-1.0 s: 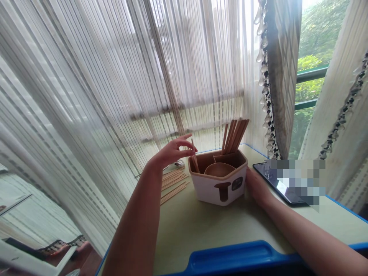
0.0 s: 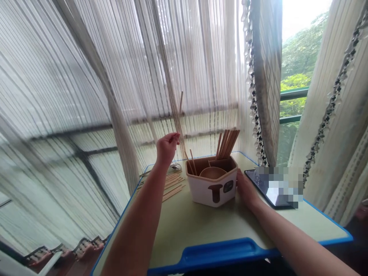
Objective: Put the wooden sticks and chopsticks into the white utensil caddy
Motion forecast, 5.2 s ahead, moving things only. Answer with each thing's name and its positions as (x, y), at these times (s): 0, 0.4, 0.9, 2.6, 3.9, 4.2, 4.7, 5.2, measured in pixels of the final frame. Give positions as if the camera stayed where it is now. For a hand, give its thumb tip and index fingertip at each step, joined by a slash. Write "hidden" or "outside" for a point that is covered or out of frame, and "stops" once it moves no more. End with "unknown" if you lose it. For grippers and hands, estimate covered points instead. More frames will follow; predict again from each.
light wooden chopstick: (179, 117) (187, 146) (205, 160) stops
left hand: (181, 135)/(180, 135) (197, 158)/(194, 160) (200, 162)/(195, 162) (173, 194)/(174, 194) (167, 197)/(169, 195) (162, 202)/(165, 197) (169, 204)/(170, 203) (143, 172)/(147, 178)
right hand: (238, 170)/(229, 174) (241, 169)/(232, 179) (240, 170)/(232, 180) (255, 170)/(257, 167) (182, 196)/(180, 195) (182, 200)/(180, 203) (181, 201)/(177, 199) (195, 191)/(197, 192)

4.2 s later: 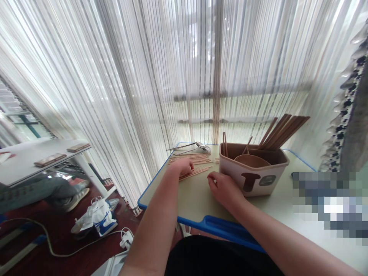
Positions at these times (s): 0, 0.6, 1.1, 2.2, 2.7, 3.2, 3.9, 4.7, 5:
light wooden chopstick: (194, 175) (190, 176) (197, 168) (257, 118) (236, 149) (234, 143) stops
light wooden chopstick: hidden hidden hidden hidden hidden hidden (200, 174) (191, 166) (195, 163)
left hand: (190, 174)/(193, 171) (198, 177)/(198, 176) (177, 145)/(179, 151) (201, 158)/(198, 162) (200, 158)/(197, 161) (206, 171)/(206, 169) (204, 173)/(204, 170) (200, 167)/(198, 166) (203, 162)/(201, 161)
right hand: (211, 177)/(208, 179) (209, 178)/(206, 176) (228, 172)/(229, 175) (235, 140)/(236, 148) (225, 145)/(234, 153) (227, 134)/(231, 143) (227, 134)/(232, 133) (220, 149)/(218, 147) (216, 154)/(214, 148)

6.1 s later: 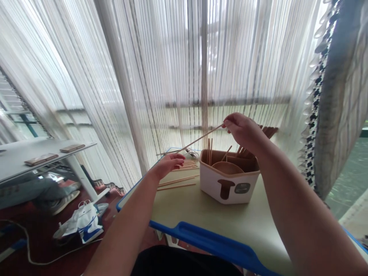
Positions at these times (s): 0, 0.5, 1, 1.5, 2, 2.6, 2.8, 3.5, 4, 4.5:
light wooden chopstick: (199, 139) (208, 146) (228, 135) (211, 157) (211, 154) stops
light wooden chopstick: (179, 179) (179, 179) (179, 179) (179, 179) (184, 180) (181, 179) (180, 171) (177, 172) (204, 135) (220, 136)
left hand: (183, 161)/(185, 159) (187, 166)/(189, 164) (189, 177)/(190, 174) (188, 180)/(189, 177) (186, 179)/(186, 179) (185, 179)/(184, 181) (188, 172)/(187, 172) (187, 164)/(188, 165) (184, 168)/(187, 167) (188, 177)/(189, 174)
right hand: (225, 122)/(223, 125) (224, 126)/(222, 126) (248, 108)/(244, 106) (207, 143)/(203, 138) (210, 137)/(207, 133) (207, 141)/(206, 138) (204, 144)/(203, 141) (195, 157)/(195, 158) (228, 122)/(226, 121) (244, 116)/(240, 117)

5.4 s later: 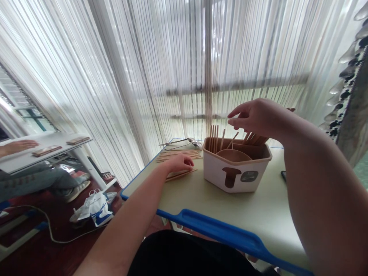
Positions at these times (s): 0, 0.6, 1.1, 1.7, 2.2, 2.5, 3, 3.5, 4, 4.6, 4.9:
light wooden chopstick: (180, 173) (177, 172) (182, 155) (181, 155) (180, 159) (183, 162) (209, 117) (236, 129) (209, 141) (203, 141) (214, 140)
left hand: (191, 170)/(193, 168) (193, 173)/(192, 173) (196, 152)/(195, 154) (191, 152)/(192, 152) (189, 153)/(190, 151) (190, 154)/(192, 151) (172, 133)/(176, 138) (202, 172)/(200, 169) (199, 180)/(200, 172) stops
right hand: (230, 121)/(229, 120) (222, 122)/(223, 123) (213, 132)/(213, 131) (193, 152)/(197, 155) (193, 149)/(195, 153) (193, 151)/(194, 152) (250, 92)/(244, 95) (249, 104)/(247, 106) (222, 126)/(217, 123) (202, 141)/(198, 136) (208, 131)/(207, 127)

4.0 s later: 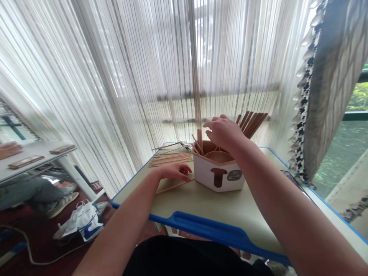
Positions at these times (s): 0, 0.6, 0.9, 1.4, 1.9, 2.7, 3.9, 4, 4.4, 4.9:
light wooden chopstick: (197, 144) (191, 145) (201, 143) (205, 146) (205, 146) (200, 148) hidden hidden hidden hidden
light wooden chopstick: (175, 186) (175, 186) (175, 186) (175, 186) (175, 186) (174, 186) (169, 155) (174, 150) (170, 158) (205, 127)
left hand: (190, 182)/(192, 174) (190, 181)/(192, 174) (190, 180)/(192, 174) (189, 180)/(191, 173) (186, 184)/(191, 175) (188, 183)/(191, 172) (182, 151)/(182, 151) (182, 151)/(183, 150) (180, 150)/(183, 150) (180, 159)/(180, 157)
right hand: (208, 130)/(205, 128) (191, 145)/(187, 140) (196, 135)/(194, 131) (206, 126)/(205, 124) (219, 144)/(219, 142) (205, 147)/(197, 144) (191, 143)/(188, 141) (188, 147)/(185, 144) (184, 142)/(181, 147) (228, 108)/(226, 108)

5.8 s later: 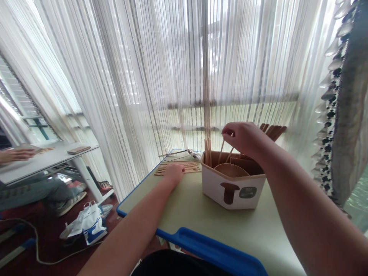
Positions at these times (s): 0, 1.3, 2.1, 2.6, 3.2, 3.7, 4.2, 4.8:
light wooden chopstick: (221, 150) (214, 152) (207, 152) hidden hidden hidden hidden hidden
light wooden chopstick: hidden hidden (178, 165) (188, 153) (193, 151) (220, 137) (228, 140) (215, 155)
left hand: (183, 171)/(184, 173) (188, 176)/(190, 177) (185, 163)/(185, 165) (184, 157)/(184, 158) (189, 161)/(190, 153) (188, 168)/(192, 162) (196, 178)/(196, 170) (193, 182)/(193, 178)
right hand: (225, 135)/(222, 137) (214, 136)/(209, 134) (209, 139)/(206, 138) (201, 149)/(196, 145) (204, 141)/(201, 141) (242, 111)/(230, 110) (253, 108)/(240, 108) (213, 135)/(211, 129)

